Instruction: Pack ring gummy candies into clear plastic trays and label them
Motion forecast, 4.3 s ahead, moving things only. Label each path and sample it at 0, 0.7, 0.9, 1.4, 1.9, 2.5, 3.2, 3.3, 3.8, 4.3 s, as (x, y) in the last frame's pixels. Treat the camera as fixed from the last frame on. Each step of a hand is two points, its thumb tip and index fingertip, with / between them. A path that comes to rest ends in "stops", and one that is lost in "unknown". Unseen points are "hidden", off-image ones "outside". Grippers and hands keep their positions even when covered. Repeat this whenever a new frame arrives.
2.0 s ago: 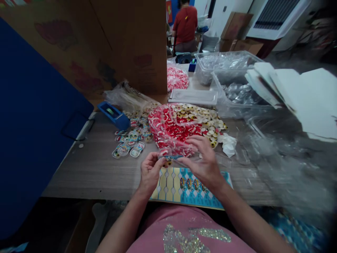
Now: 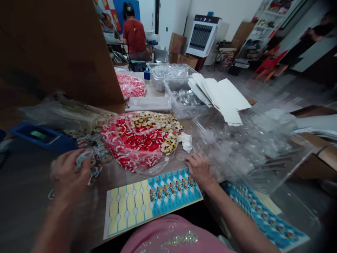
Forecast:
clear plastic candy tray: (189, 157) (135, 193) (139, 192) (147, 193) (147, 190) (143, 191) (142, 193) (142, 198) (135, 188) (134, 190)
yellow eyeball gummy: hidden hidden (163, 147) (154, 159) (143, 180) (139, 182) (139, 184) (138, 183) (131, 180) (129, 183)
yellow eyeball gummy: hidden hidden hidden hidden hidden (165, 146) (150, 172) (141, 185) (137, 180) (135, 181)
left hand: (94, 158)/(89, 151) (128, 176)/(132, 167) (131, 177)/(138, 168) (138, 174)/(151, 174) (141, 173)/(155, 183) (144, 180)/(146, 176) (135, 178)/(146, 176) (138, 179)/(146, 178) (136, 179)/(140, 176) (122, 177)/(136, 170)
right hand: (188, 161)/(186, 162) (165, 153)/(162, 154) (165, 149)/(163, 145) (156, 159)/(155, 160) (149, 180)/(143, 181) (164, 151)/(163, 151) (151, 169)/(150, 168) (145, 180)/(143, 181) (146, 166)/(142, 166) (156, 139)/(156, 140)

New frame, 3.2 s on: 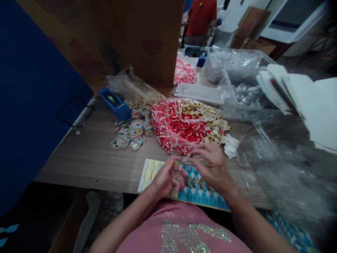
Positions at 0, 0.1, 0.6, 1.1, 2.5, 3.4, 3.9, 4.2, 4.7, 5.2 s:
clear plastic candy tray: (176, 172) (176, 176) (171, 166) (170, 167) (182, 170) (175, 161) (181, 164) (182, 157) (166, 159) (170, 164)
yellow eyeball gummy: (175, 164) (174, 163) (168, 157) (167, 159) (182, 163) (173, 155) (172, 155) (171, 155) (170, 155) (173, 159)
yellow eyeball gummy: (189, 158) (177, 165) (173, 159) (172, 160) (187, 165) (178, 155) (181, 165) (187, 159) (170, 161) (174, 164)
red and white mouth gummy: hidden hidden hidden (198, 132) (180, 176) (176, 167) (176, 161) (177, 157) (161, 158) (166, 163)
clear plastic tray lid: hidden hidden hidden hidden (244, 179) (176, 160) (181, 162) (182, 156) (166, 158) (170, 163)
left hand: (174, 157)/(181, 160) (176, 159)/(182, 161) (174, 159)/(176, 158) (164, 152)/(174, 151) (183, 157)/(189, 161) (171, 153)/(182, 152) (186, 173)/(185, 155) (183, 162)/(182, 160) (166, 161)/(163, 161) (169, 164)/(168, 163)
right hand: (191, 155)/(189, 154) (181, 163)/(179, 163) (185, 151)/(181, 150) (198, 130)/(197, 131) (243, 184)/(244, 176) (174, 174)/(175, 163) (185, 165)/(182, 154) (188, 157)/(189, 148) (185, 169)/(184, 166) (186, 166)/(183, 169)

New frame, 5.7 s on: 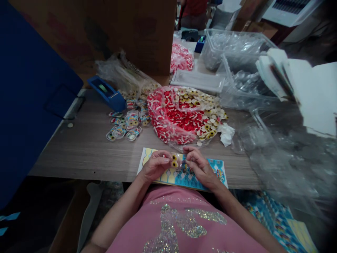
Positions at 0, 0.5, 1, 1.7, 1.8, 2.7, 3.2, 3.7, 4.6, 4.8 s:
clear plastic candy tray: (171, 161) (172, 160) (178, 159) (182, 159) (182, 159) (180, 157) (179, 160) (178, 161) (176, 147) (169, 143)
yellow eyeball gummy: (174, 157) (175, 156) (182, 156) hidden hidden hidden hidden hidden (175, 145) (167, 139)
yellow eyeball gummy: (174, 164) (175, 162) (182, 161) hidden hidden hidden hidden hidden (180, 146) (172, 138)
clear plastic tray lid: (171, 160) (172, 159) (178, 158) (182, 159) (182, 158) (180, 156) (179, 160) (178, 161) (176, 147) (169, 143)
blue label sticker: (184, 164) (183, 162) (201, 160) (182, 161) (182, 161) (180, 156) (180, 159) (179, 162) (175, 151) (174, 147)
left hand: (169, 161)/(169, 158) (170, 160)/(170, 157) (179, 159)/(178, 159) (185, 160)/(185, 161) (184, 160)/(184, 162) (183, 156)/(180, 161) (181, 162)/(178, 169) (178, 164)/(174, 168) (176, 153)/(175, 156) (171, 146)/(169, 148)
right hand: (188, 163)/(187, 164) (184, 170)/(181, 170) (201, 166)/(200, 166) (189, 162)/(191, 166) (189, 162)/(190, 166) (190, 159)/(184, 158) (191, 159)/(182, 158) (184, 161)/(179, 162) (183, 151)/(180, 145) (181, 149)/(184, 131)

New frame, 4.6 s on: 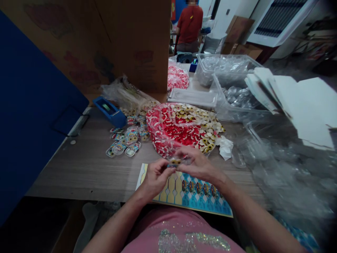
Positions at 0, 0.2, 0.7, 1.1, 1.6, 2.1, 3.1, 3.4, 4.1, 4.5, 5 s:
clear plastic candy tray: (174, 163) (167, 159) (170, 165) (167, 161) (169, 166) (165, 165) (120, 131) hidden hidden hidden hidden
yellow eyeball gummy: (173, 161) (164, 155) (167, 164) (164, 161) (166, 165) (161, 161) hidden hidden hidden hidden hidden
yellow eyeball gummy: (178, 162) (170, 154) (172, 161) (169, 158) (172, 164) (166, 160) hidden hidden hidden hidden hidden
red and white mouth gummy: hidden hidden (174, 171) (172, 171) (168, 171) (165, 171) hidden hidden hidden hidden hidden
clear plastic tray lid: (174, 163) (167, 158) (170, 164) (167, 161) (169, 165) (165, 165) (120, 131) hidden hidden hidden hidden
blue label sticker: (175, 166) (173, 160) (176, 165) (172, 161) (171, 168) (165, 165) (120, 130) hidden hidden hidden hidden
small clear plastic piece: hidden hidden hidden hidden hidden hidden (235, 159) (236, 159) (200, 161) (205, 161) (202, 160)
left hand: (174, 169)/(173, 172) (169, 161)/(167, 164) (175, 168)/(174, 164) (172, 165)/(172, 162) (173, 170)/(173, 167) (164, 168)/(163, 166) (126, 131)/(120, 130) (128, 139)/(123, 134) (205, 170)/(197, 145) (213, 177)/(208, 153) (206, 168)/(202, 150)
right hand: (181, 166)/(178, 160) (178, 165)/(181, 147) (177, 165)/(179, 162) (180, 160)/(175, 159) (177, 168)/(174, 169) (169, 165)/(166, 165) (236, 162)/(230, 163) (240, 161)/(235, 161) (209, 168)/(207, 172) (210, 166)/(210, 170) (229, 161)/(230, 167)

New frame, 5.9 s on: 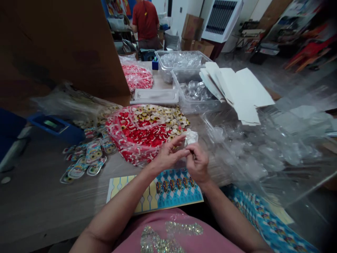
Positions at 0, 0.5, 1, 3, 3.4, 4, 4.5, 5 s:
small clear plastic piece: (182, 148) (170, 160) (181, 163) hidden hidden hidden hidden hidden
stack of clear plastic trays: hidden hidden hidden (185, 84) (152, 179) (158, 171) (173, 164) (182, 142)
clear plastic candy tray: hidden hidden hidden hidden hidden (155, 172) (157, 169) (147, 178)
left hand: (187, 151)/(187, 138) (175, 171)/(175, 147) (178, 171)/(182, 164) (145, 164)/(146, 152) (153, 182)/(155, 159) (163, 185)/(158, 158) (161, 180)/(156, 158) (143, 170)/(151, 159)
right hand: (190, 149)/(187, 151) (172, 159)/(173, 163) (200, 158)/(197, 160) (186, 93)/(184, 92) (155, 173)/(148, 162) (159, 175)/(157, 161) (174, 168)/(172, 154) (177, 143)/(177, 133)

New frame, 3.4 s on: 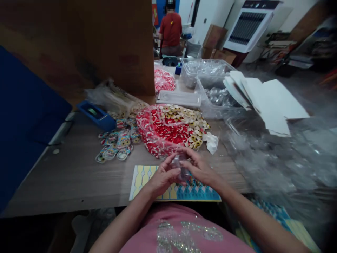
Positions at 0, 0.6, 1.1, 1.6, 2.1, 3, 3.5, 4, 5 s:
stack of clear plastic trays: (182, 167) (184, 162) (198, 159) (208, 141) (207, 149) stops
clear plastic candy tray: hidden (179, 164) (181, 162) (172, 169) (178, 173) (167, 168) (168, 170) (171, 170) (171, 172)
yellow eyeball gummy: hidden hidden hidden hidden hidden (187, 143) (166, 161) (168, 162) (168, 164)
yellow eyeball gummy: hidden hidden hidden hidden hidden hidden hidden (190, 147) (176, 162)
left hand: (181, 170)/(180, 152) (189, 176)/(182, 152) (186, 171)/(179, 153) (169, 160)/(174, 153) (177, 171)/(179, 166) (162, 154)/(166, 153) (165, 155)/(174, 159) (171, 159)/(174, 161) (167, 160)/(174, 161)
right hand: (181, 163)/(175, 153) (184, 167)/(181, 155) (198, 163)/(196, 151) (201, 141)/(201, 132) (184, 165)/(184, 170) (188, 143)/(189, 145) (169, 159)/(164, 159) (194, 148)/(193, 148) (178, 163)/(175, 160)

